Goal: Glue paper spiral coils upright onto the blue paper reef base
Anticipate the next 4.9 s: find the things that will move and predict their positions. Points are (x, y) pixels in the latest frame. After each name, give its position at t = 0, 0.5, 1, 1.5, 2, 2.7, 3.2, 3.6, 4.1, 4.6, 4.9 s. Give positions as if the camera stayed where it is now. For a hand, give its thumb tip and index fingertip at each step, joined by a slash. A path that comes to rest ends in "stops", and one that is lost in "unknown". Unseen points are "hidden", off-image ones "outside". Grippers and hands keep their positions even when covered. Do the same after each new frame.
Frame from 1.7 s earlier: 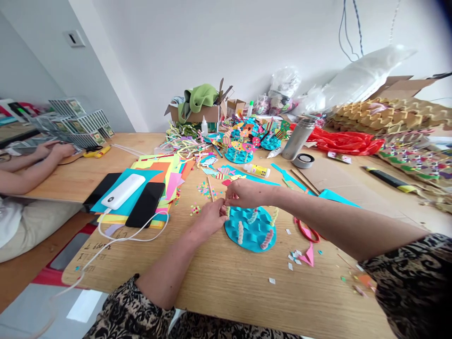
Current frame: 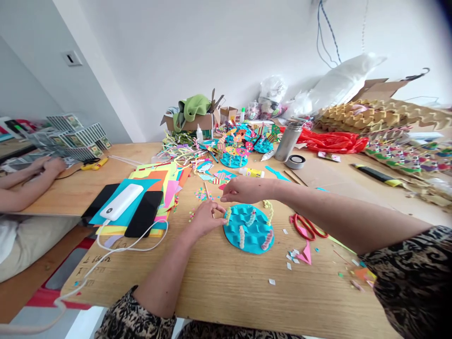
yellow paper spiral coil: hidden hidden hidden (264, 192) (265, 192) (260, 176) (258, 186) (252, 181) (252, 184) (251, 188) (250, 188)
left hand: (226, 222)/(224, 214) (232, 214)/(230, 213) (233, 213)/(230, 213) (220, 199)/(226, 202) (216, 196)/(222, 202) (239, 178)/(238, 177) (249, 172)/(247, 173) (245, 170)/(244, 174) (247, 168)/(247, 174) (249, 173)/(247, 176) (249, 172)/(248, 176)
right hand: (222, 201)/(228, 204) (228, 209)/(230, 210) (230, 199)/(233, 201) (266, 198)/(272, 200) (272, 199)/(276, 202) (263, 187)/(266, 189) (262, 190)/(263, 193) (255, 185)/(256, 188) (253, 185)/(258, 189) (252, 189)/(256, 191) (250, 189)/(256, 193)

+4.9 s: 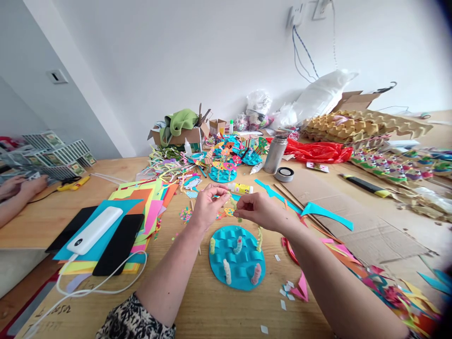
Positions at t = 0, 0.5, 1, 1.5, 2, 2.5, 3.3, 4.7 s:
yellow paper spiral coil: (234, 211) (234, 208) (234, 205) (236, 199) (242, 193) (241, 190) (242, 190) (243, 214)
left hand: (232, 194)/(231, 198) (236, 199)/(232, 195) (235, 201)/(233, 201) (234, 200)/(234, 197) (243, 209)/(238, 209) (242, 210)/(237, 211) (242, 209)/(238, 211) (231, 228)/(237, 223)
right hand: (234, 213)/(241, 216) (233, 211)/(241, 215) (232, 218)/(242, 219) (234, 213)/(244, 216) (236, 204)/(246, 209) (235, 204)/(242, 211) (235, 205)/(245, 211) (240, 225)/(250, 227)

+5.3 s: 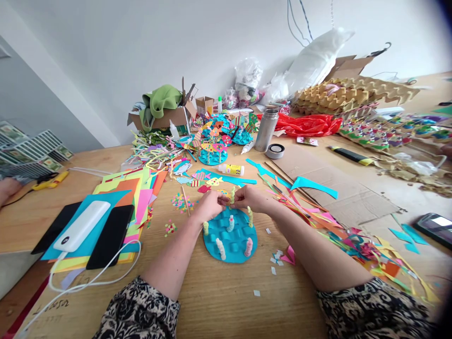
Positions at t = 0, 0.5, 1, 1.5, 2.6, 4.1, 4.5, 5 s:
right hand: (232, 207)/(241, 207) (231, 207)/(241, 207) (232, 207)/(242, 208) (232, 208)/(241, 210) (232, 209)/(240, 211) (234, 198)/(235, 197) stops

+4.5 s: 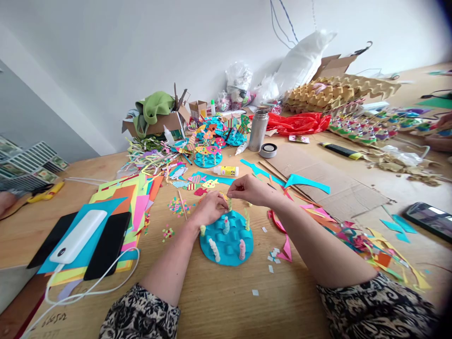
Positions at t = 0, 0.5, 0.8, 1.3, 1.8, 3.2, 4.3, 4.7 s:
yellow paper spiral coil: (247, 201) (247, 201) (247, 201) (247, 201) (247, 201) (247, 201) (247, 201) (242, 192)
left hand: (228, 211)/(228, 211) (228, 211)/(228, 211) (228, 211)/(228, 210) (228, 212)/(228, 211) (226, 208)/(228, 205) (234, 201)/(231, 200) (229, 196)/(230, 192) (208, 178)/(221, 184)
right hand: (229, 195)/(229, 199) (227, 197)/(230, 200) (226, 202)/(239, 206) (224, 197)/(236, 203) (226, 192)/(230, 195) (227, 193)/(230, 198) (239, 185)/(242, 187) (244, 194)/(245, 198)

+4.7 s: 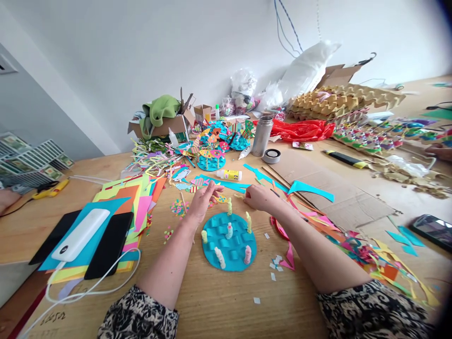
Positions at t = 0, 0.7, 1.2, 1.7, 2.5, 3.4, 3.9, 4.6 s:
yellow paper spiral coil: (246, 197) (232, 192) (224, 189) (222, 193) (226, 180) (215, 181) (209, 203) (211, 208)
left hand: (212, 182)/(224, 188) (226, 190)/(224, 184) (224, 185)/(222, 186) (221, 185)/(220, 187) (223, 184)/(224, 189) (223, 198)/(218, 196) (214, 213)/(213, 212) (214, 217)/(213, 218)
right hand: (247, 199)/(248, 203) (230, 193)/(237, 197) (228, 193)/(235, 197) (225, 199)/(229, 202) (226, 189)/(231, 195) (225, 187)/(225, 189) (229, 165)/(234, 174) (227, 171)/(230, 179)

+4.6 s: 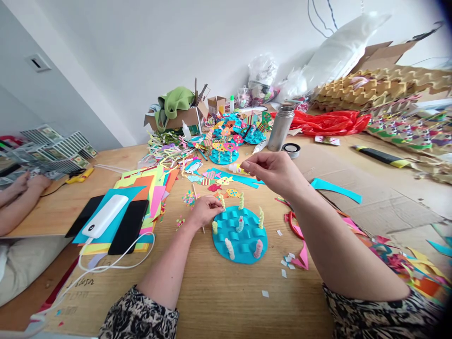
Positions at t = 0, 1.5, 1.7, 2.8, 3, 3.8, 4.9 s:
left hand: (224, 210)/(224, 211) (223, 212)/(223, 212) (224, 212)/(222, 213) (222, 213)/(223, 214) (222, 213)/(223, 214) (219, 209)/(221, 203) (222, 200)/(217, 204)
right hand: (241, 164)/(244, 172) (224, 201)/(226, 198) (220, 203)/(224, 200) (219, 193)/(225, 201) (219, 193)/(224, 201) (218, 192)/(223, 199) (214, 191)/(217, 197)

